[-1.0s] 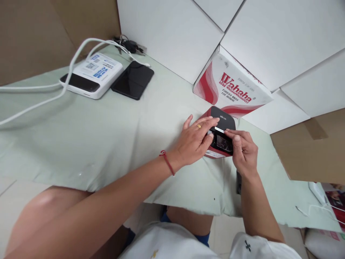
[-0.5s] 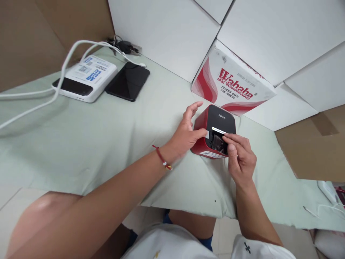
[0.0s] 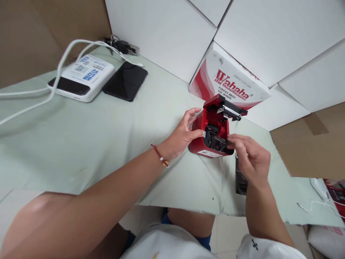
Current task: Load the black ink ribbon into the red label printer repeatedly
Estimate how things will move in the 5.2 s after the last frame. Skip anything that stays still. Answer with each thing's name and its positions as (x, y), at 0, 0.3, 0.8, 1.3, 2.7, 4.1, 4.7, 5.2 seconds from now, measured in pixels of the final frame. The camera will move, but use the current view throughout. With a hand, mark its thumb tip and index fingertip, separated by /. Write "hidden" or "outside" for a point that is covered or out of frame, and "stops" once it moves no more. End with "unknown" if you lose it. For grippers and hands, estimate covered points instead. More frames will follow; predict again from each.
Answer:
black ink ribbon roll: (217, 139) (218, 137) (244, 141) (224, 164) (215, 170) stops
black ink ribbon roll: (240, 177) (240, 177) (240, 177) (240, 177) (216, 141) (215, 146) (209, 141) (216, 139)
left hand: (203, 133)/(201, 111) (204, 133)/(203, 118) (204, 133)/(202, 120) (204, 133)/(202, 119) (204, 132)/(202, 120) (204, 134)/(201, 104) (204, 134)/(201, 109) (205, 134)/(203, 119)
right hand: (233, 143)/(225, 142) (216, 129)/(210, 123) (254, 140)/(249, 132) (241, 157)/(238, 151) (221, 116)/(215, 112) (225, 150)/(217, 140) (224, 139)/(218, 144) (215, 130)/(211, 126)

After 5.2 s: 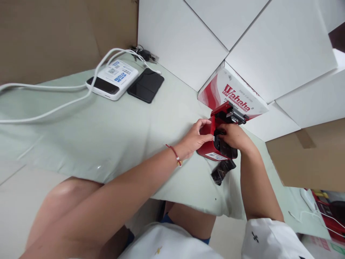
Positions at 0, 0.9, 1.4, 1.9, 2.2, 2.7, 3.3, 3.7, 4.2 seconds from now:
black ink ribbon roll: (223, 170) (227, 158) (229, 152) (222, 138) (223, 143) (226, 146) (225, 146) (225, 146) (223, 144)
black ink ribbon roll: (225, 143) (241, 180) stops
left hand: (214, 139)/(212, 125) (214, 138)/(211, 126) (213, 138)/(211, 127) (213, 138)/(211, 127) (213, 136)/(210, 128) (227, 147)/(223, 125) (213, 126)/(221, 135) (214, 139)/(214, 118) (214, 139)/(211, 116)

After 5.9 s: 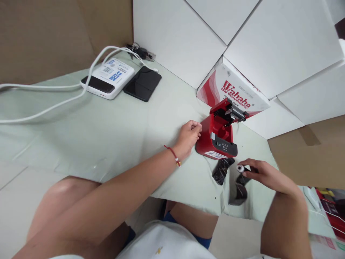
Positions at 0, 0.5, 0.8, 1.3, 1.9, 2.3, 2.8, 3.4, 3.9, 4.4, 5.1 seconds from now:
black ink ribbon roll: (222, 170) (222, 170) (222, 170) (222, 170) (222, 170) (222, 170) (222, 170) (222, 170) (222, 170) (221, 170) (222, 139)
black ink ribbon roll: (242, 181) (227, 143) (228, 148) (225, 145) (226, 145) (226, 145) (224, 145) (224, 141) (247, 159) (237, 178) (237, 178)
left hand: (200, 129)/(201, 128) (202, 127)/(201, 130) (226, 146)/(227, 139) (221, 155)/(225, 150) (220, 139)/(228, 125) (213, 136)/(219, 115) (210, 136)/(205, 109) (212, 136)/(209, 118) (213, 136)/(210, 122) stops
right hand: (242, 171)/(237, 167) (224, 131)/(218, 127) (215, 131)/(213, 131) (237, 111)/(242, 98) (232, 140)/(223, 134) (230, 140)/(222, 135) (229, 161)/(223, 154) (222, 132)/(217, 127) (255, 151)/(251, 147) (228, 161)/(224, 157) (218, 131)/(214, 129)

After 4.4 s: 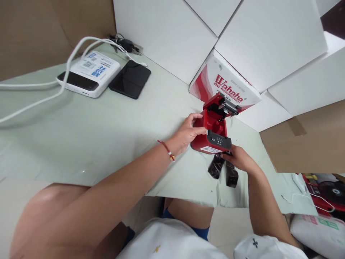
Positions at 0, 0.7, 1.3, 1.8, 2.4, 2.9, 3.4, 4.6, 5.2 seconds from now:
black ink ribbon roll: (217, 165) (217, 135) (219, 138) (221, 139) (219, 140) (219, 141) (222, 139) (217, 135) (243, 172)
left hand: (207, 132)/(204, 119) (207, 132)/(204, 119) (218, 151)/(220, 149) (216, 153)/(221, 152) (209, 129)/(213, 114) (207, 131)/(201, 103) unknown
right hand: (223, 156)/(219, 153) (213, 127)/(208, 125) (238, 108)/(232, 104) (232, 126)/(221, 124) (230, 135)/(218, 132) (219, 155)/(218, 146) (220, 154)/(216, 145) (217, 133)/(210, 125) (248, 167)/(243, 161)

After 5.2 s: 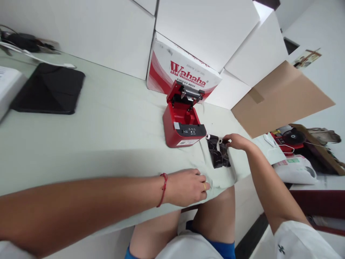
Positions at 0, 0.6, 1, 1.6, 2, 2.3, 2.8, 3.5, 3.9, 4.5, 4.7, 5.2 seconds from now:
black ink ribbon roll: (224, 150) (218, 143) stops
black ink ribbon roll: (214, 150) (226, 157) (198, 124) (188, 122) (187, 122) (187, 121) (187, 120) (188, 121) (187, 125) (193, 131) (197, 132) (194, 134)
left hand: (199, 195)/(196, 196) (202, 196)/(199, 198) (218, 173)/(219, 174) (194, 148)/(199, 135) (195, 147)/(199, 141) (192, 145)/(198, 139) (192, 143)/(196, 141) (195, 145)/(199, 141) (195, 146)/(197, 143) (196, 151)/(200, 143) (196, 151)/(199, 145) (183, 108)/(185, 106)
right hand: (228, 144)/(223, 140) (224, 148)/(219, 145) (199, 117)/(191, 111) (188, 119)/(180, 114) (187, 118)/(180, 113) (186, 116)/(180, 113) (186, 115)/(180, 112) (191, 117)/(179, 111) (184, 120)/(174, 117) (196, 104)/(191, 97) (199, 119)/(190, 118) (200, 120)/(189, 124)

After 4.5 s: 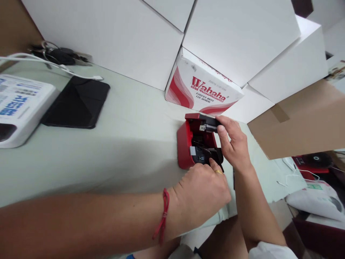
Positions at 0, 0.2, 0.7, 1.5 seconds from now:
black ink ribbon roll: (209, 153) (213, 155) (210, 159) (210, 161)
left hand: (211, 181)/(216, 170) (211, 181)/(215, 172) (202, 130)/(203, 126) (194, 154)/(208, 119)
right hand: (217, 128)/(210, 117) (219, 145)/(207, 140) (219, 145)/(205, 146) (216, 168)/(209, 164)

